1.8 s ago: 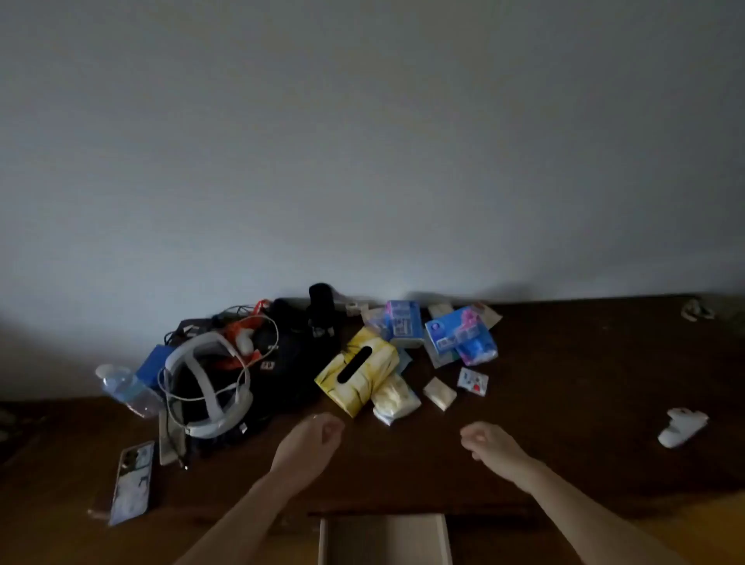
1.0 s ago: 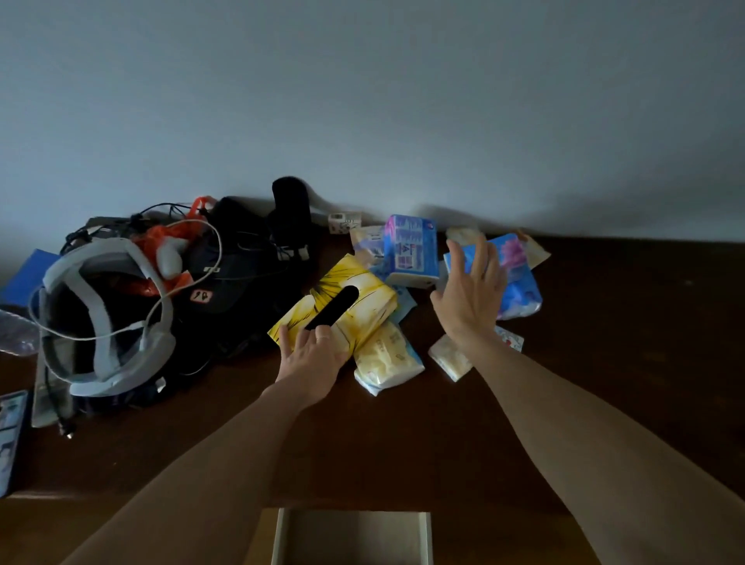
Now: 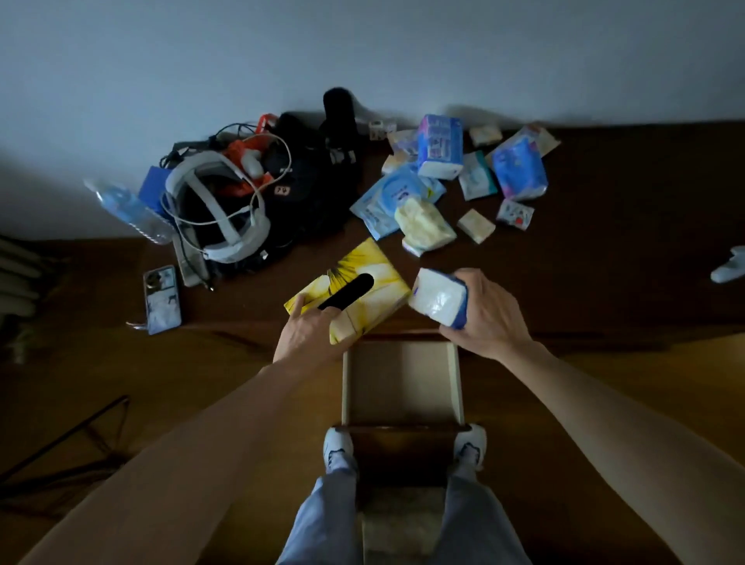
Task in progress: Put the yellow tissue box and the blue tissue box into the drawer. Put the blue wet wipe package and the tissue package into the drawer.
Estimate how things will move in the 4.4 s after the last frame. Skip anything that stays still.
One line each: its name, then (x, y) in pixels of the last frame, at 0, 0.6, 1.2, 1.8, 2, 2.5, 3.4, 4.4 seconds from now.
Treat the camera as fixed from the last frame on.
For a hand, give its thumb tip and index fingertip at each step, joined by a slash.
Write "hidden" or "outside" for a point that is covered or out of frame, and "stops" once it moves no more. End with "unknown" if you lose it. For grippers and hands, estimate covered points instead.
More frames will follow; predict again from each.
yellow tissue box: (348, 292) (382, 401) (390, 392) (383, 418) (382, 415) (383, 419) stops
blue tissue pack: (442, 297) (434, 406) (426, 387) (421, 400) (424, 402) (420, 410) (420, 394) (414, 424)
left hand: (354, 338)/(338, 312) (375, 432)/(373, 409) (384, 399)/(384, 380) (386, 417)/(378, 406) (392, 416)/(389, 397) (391, 419)/(383, 387) (390, 416)/(382, 385) (399, 374)/(401, 363)
right hand: (440, 331)/(456, 278) (428, 408)/(437, 381) (420, 385)/(428, 364) (426, 395)/(429, 377) (426, 396)/(426, 377) (414, 410)/(420, 389) (416, 390)/(419, 363) (424, 366)/(419, 356)

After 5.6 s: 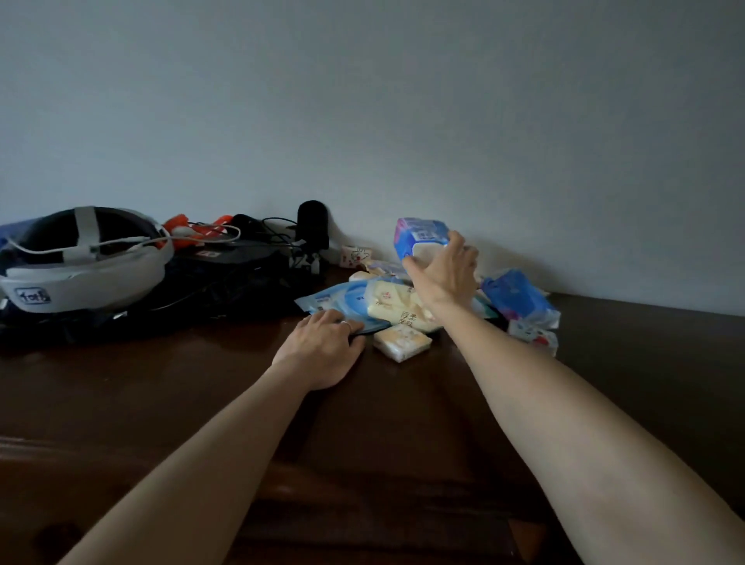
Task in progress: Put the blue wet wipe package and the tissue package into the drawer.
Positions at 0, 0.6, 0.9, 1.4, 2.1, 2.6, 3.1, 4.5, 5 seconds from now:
blue tissue pack: (423, 242) (483, 493) outside outside outside outside outside outside outside
light blue wet wipe package: (341, 304) (298, 408) (282, 447) (233, 535) outside outside outside outside outside
left hand: (364, 333)/(361, 317) outside/(311, 468) outside/(303, 499) outside outside outside outside outside outside
right hand: (406, 259)/(450, 241) (452, 479)/(531, 396) outside outside outside outside outside outside outside

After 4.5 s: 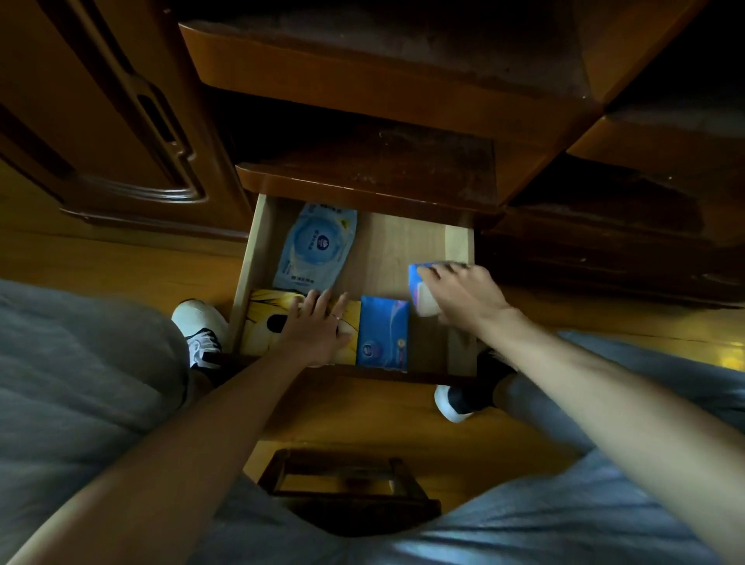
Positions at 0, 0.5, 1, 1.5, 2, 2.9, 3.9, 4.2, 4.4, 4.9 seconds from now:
blue tissue pack: (431, 289) (433, 327) (433, 330) (433, 339) stops
light blue wet wipe package: (315, 246) (315, 246) (315, 246) (315, 246) (315, 246) (323, 237) (330, 270) (323, 273) (327, 271) (332, 270)
left hand: (350, 328)/(344, 290) (350, 328)/(344, 290) (344, 320)/(342, 294) (341, 321)/(342, 294) (340, 322)/(342, 294) (315, 277)/(349, 249) (281, 275)/(318, 242) (288, 262)/(293, 251) (289, 273)/(304, 256) (321, 248)/(340, 214)
right hand: (438, 314)/(425, 265) (422, 337)/(420, 276) (430, 339)/(418, 313) (418, 352)/(422, 313) (387, 295)/(400, 288) (386, 306)/(394, 305) (369, 274)/(380, 255) (359, 289)/(351, 298) (357, 286)/(355, 294) (365, 266)/(357, 258)

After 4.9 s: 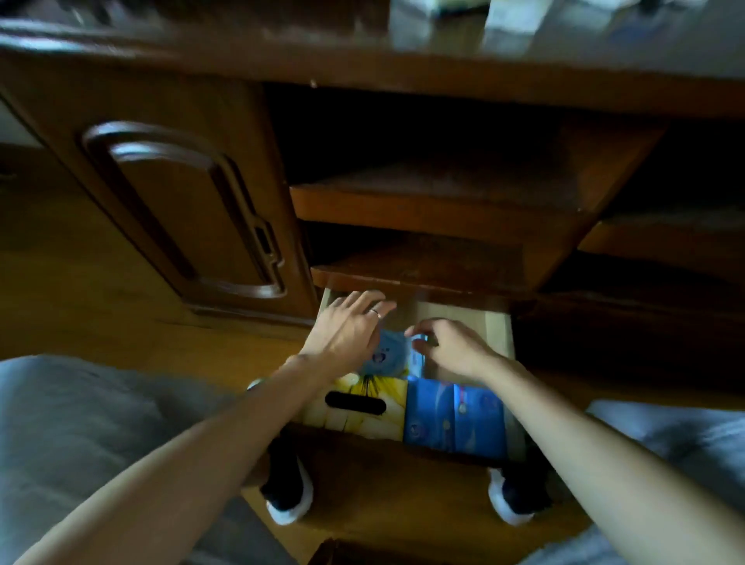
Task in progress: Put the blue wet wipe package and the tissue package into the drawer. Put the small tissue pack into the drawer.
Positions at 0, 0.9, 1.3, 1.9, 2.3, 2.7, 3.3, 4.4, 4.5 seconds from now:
pale yellow soft tissue package: (448, 6) outside outside outside (426, 204) (430, 334) (434, 384) (451, 344) (457, 351)
flattened blue and pink tissue package: hidden outside outside outside (441, 270) (450, 372) (459, 427) hidden hidden
left hand: (375, 325)/(390, 299) outside outside outside (378, 233)/(379, 204) (444, 399)/(408, 336) (399, 408)/(437, 385) (392, 383)/(379, 356) (391, 399)/(381, 368)
right hand: (411, 341)/(404, 335) outside outside outside (480, 259)/(471, 263) (465, 342)/(456, 341) (435, 433)/(428, 368) (460, 380)/(454, 316) (470, 380)/(456, 324)

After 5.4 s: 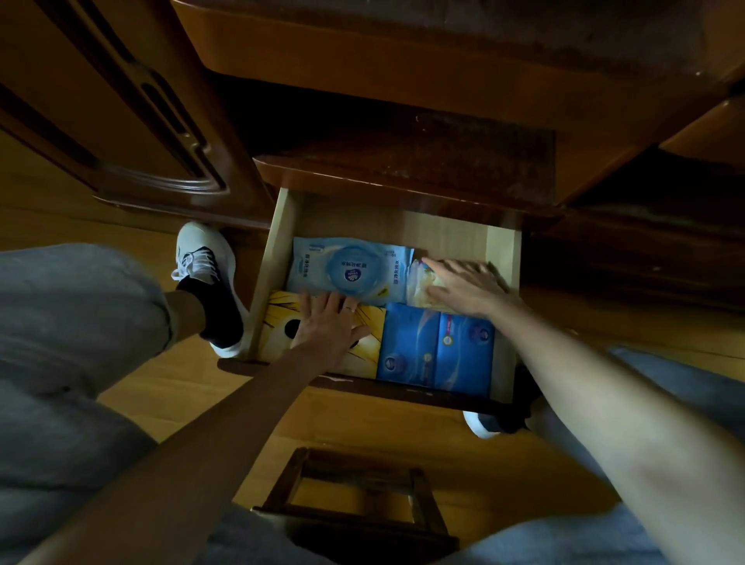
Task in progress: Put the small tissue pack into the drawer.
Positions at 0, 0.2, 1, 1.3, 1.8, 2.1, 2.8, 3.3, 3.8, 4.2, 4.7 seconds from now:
small cream pocket tissue pack: outside outside outside outside outside outside outside (416, 93) (331, 303) (357, 302) (442, 265)
small cream pocket tissue pack: outside outside outside outside outside outside outside (715, 54) (429, 286) (389, 306) (446, 264)
small white tissue pack with red print: outside outside outside outside outside outside outside (649, 66) (409, 298) (375, 301) (442, 269)
left hand: (368, 323)/(355, 295) (365, 325)/(356, 294) (364, 300)/(363, 259) (422, 47)/(458, 28) unknown
right hand: (427, 286)/(426, 258) (441, 278)/(445, 245) (487, 282)/(473, 227) (598, 152)/(547, 139) outside outside outside (625, 101)/outside (409, 292)/(416, 277) (354, 320)/(405, 278) (435, 287)/(454, 247)

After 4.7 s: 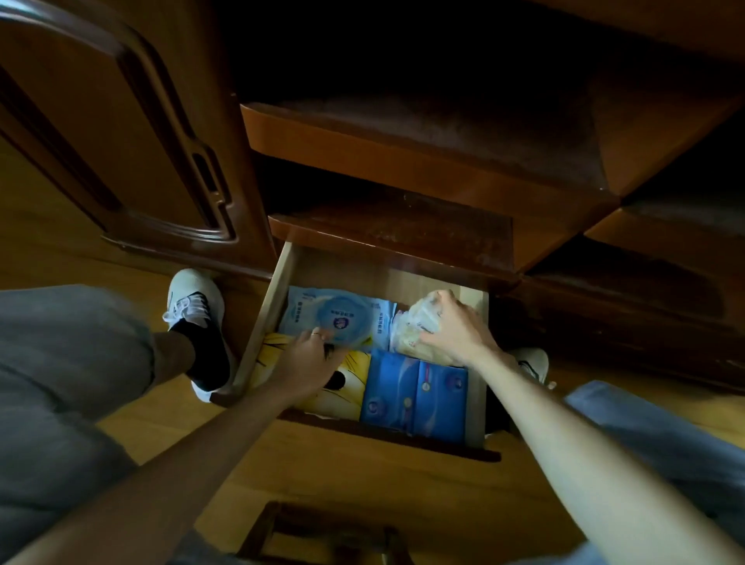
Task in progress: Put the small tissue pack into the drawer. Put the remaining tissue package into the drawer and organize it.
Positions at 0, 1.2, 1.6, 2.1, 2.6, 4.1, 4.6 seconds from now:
small cream pocket tissue pack: (424, 315) (431, 302) (440, 310) (458, 325) (495, 356) hidden hidden
small cream pocket tissue pack: (427, 315) (434, 303) (442, 311) (459, 327) (494, 359) hidden hidden
left hand: (344, 346)/(335, 339) (346, 370)/(331, 335) (347, 369)/(330, 336) (335, 370)/(330, 338) (387, 135)/(418, 132) outside outside
right hand: (416, 334)/(433, 301) (432, 303)/(431, 293) (436, 304)/(436, 302) (398, 322)/(401, 293) (565, 188)/(547, 161) outside outside

